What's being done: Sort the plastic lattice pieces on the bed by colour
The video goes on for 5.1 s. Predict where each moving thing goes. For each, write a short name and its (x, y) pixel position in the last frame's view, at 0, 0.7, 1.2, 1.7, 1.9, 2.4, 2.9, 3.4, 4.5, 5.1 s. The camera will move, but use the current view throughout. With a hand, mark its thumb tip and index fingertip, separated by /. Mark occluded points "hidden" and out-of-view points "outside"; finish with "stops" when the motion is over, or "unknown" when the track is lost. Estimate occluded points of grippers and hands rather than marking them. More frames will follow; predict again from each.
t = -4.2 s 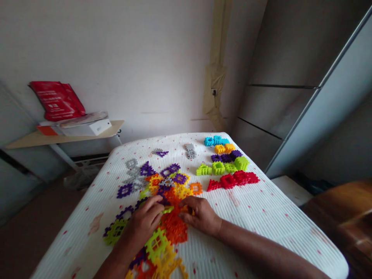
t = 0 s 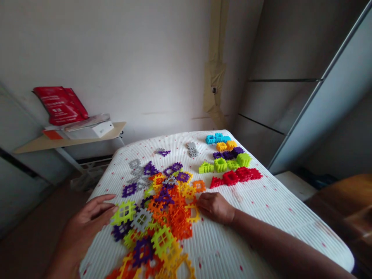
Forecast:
lime green square window piece: (123, 212) (174, 210) (172, 213) (187, 186) (227, 154) (231, 161) hidden hidden hidden hidden
lime green triangular lattice piece: hidden hidden hidden hidden hidden hidden hidden hidden (145, 180) (172, 201)
left hand: (117, 208)/(115, 200) (166, 216)/(171, 219) (154, 210)/(157, 213) (155, 206)/(156, 206) (155, 205)/(156, 205) (156, 204)/(157, 204) (149, 202)/(152, 202) (140, 198)/(143, 194) (141, 188)/(142, 189) (162, 211)/(163, 212)
right hand: (199, 207)/(201, 210) (199, 205)/(198, 208) (177, 221)/(172, 208) (191, 195)/(182, 176) (228, 163)/(221, 149) (230, 158)/(227, 152) (227, 150)/(228, 150) (206, 200)/(204, 202) (200, 209)/(202, 213) (195, 204)/(190, 201)

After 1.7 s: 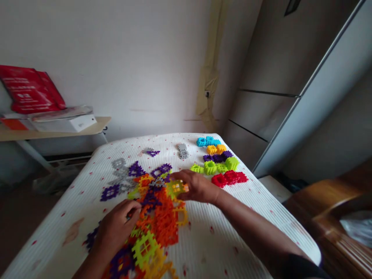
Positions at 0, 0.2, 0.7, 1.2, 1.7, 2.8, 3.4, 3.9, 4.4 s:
lime green square window piece: (176, 188) (218, 158) (221, 164) hidden hidden hidden hidden hidden hidden
lime green triangular lattice piece: hidden hidden hidden hidden hidden (131, 181) (159, 204) (165, 212) (193, 164)
left hand: (139, 210)/(140, 210) (140, 209)/(141, 209) (140, 209)/(141, 209) (133, 206)/(136, 206) (123, 201)/(126, 197) (125, 190)/(125, 191) (148, 216)/(148, 217) (157, 222)/(157, 223) (140, 215)/(143, 208)
right hand: (180, 199)/(172, 178) (218, 166)/(212, 152) (219, 161)/(217, 155) (218, 154)/(219, 153) (195, 204)/(192, 205) (188, 213)/(189, 217) (183, 208)/(179, 204) (174, 214)/(169, 208) (198, 168)/(196, 168)

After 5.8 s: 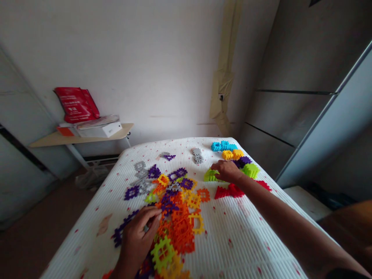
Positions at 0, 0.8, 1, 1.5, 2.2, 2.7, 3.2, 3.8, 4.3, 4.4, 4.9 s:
lime green triangular lattice piece: hidden hidden hidden (181, 175) (178, 196) (177, 200) (199, 172) (210, 173) stops
left hand: (158, 218)/(161, 215) (178, 180)/(178, 181) (179, 180)/(177, 178) (175, 178)/(174, 178) (171, 208)/(170, 212) (174, 214)/(173, 219) (170, 215)/(172, 215) (171, 215)/(173, 216) (171, 214)/(173, 216) (171, 214)/(172, 216) (131, 210)/(130, 207)
right hand: (217, 175)/(213, 169) (200, 220)/(200, 224) (200, 220)/(200, 224) (200, 219)/(200, 223) (186, 203)/(183, 201) (178, 210)/(178, 199) (202, 178)/(201, 172) (216, 172)/(214, 167) (216, 174)/(213, 169) (215, 174)/(212, 168) (203, 206)/(198, 196)

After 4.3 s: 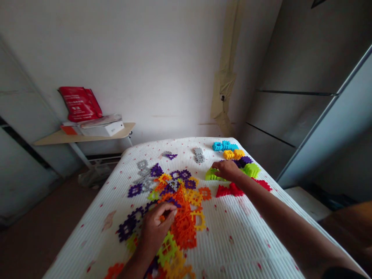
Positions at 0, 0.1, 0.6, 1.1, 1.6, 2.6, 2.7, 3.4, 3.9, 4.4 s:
orange square lattice piece: (205, 194) (205, 194) hidden hidden hidden (202, 205) (204, 206) (203, 205) (202, 204) (202, 202)
pile of mixed-colour lattice pieces: (176, 222) (176, 222) (176, 222) (161, 228) (162, 226) (161, 230) stops
left hand: (174, 211)/(176, 212) (173, 210)/(175, 213) (135, 206)/(133, 204) (130, 207)/(129, 206) (125, 206)/(125, 206) (122, 206)/(121, 204) stops
right hand: (217, 173)/(214, 168) (216, 173)/(213, 167) (205, 204)/(200, 194) (199, 216)/(194, 206) (192, 217)/(194, 207) (207, 209)/(200, 201) (207, 211)/(198, 202) (202, 211)/(199, 196) (202, 211)/(199, 194) (203, 208)/(200, 191)

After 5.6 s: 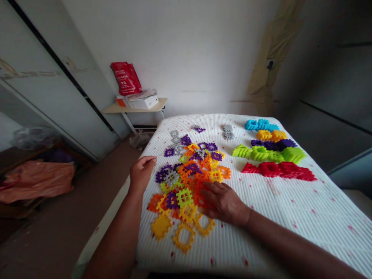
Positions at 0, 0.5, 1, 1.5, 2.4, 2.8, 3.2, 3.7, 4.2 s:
pile of mixed-colour lattice pieces: (189, 184) (185, 179) (189, 172) (190, 168) stops
left hand: (155, 158)/(155, 156) (163, 232)/(159, 193) (182, 220)/(177, 189) (180, 202)/(175, 181) (158, 148)/(163, 147) (153, 147)/(156, 148) stops
right hand: (204, 213)/(200, 194) (203, 199)/(199, 184) (199, 207)/(194, 190) (203, 195)/(200, 181) (206, 189)/(202, 185) (207, 188)/(202, 186) (210, 177)/(206, 177) (214, 140)/(210, 138) (207, 139)/(204, 136)

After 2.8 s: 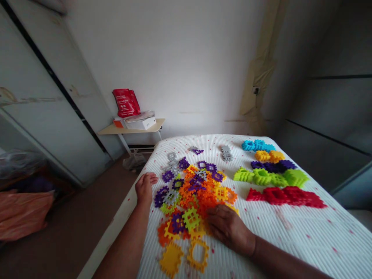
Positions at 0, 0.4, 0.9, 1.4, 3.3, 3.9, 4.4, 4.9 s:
purple square lattice piece: (211, 167) (211, 167) (211, 167) hidden (211, 171) (215, 160) (273, 159) (268, 164)
left hand: (150, 175)/(154, 175) (149, 175)/(153, 176) (148, 176)/(153, 176) (149, 176)/(153, 177) (162, 178)/(164, 175) (161, 178)/(162, 177) stops
right hand: (211, 225)/(206, 223) (214, 211)/(210, 210) (215, 164)/(210, 161) (207, 162)/(204, 159) (213, 174)/(209, 171) (220, 167)/(210, 155) (281, 164)/(266, 150) (278, 168)/(263, 158)

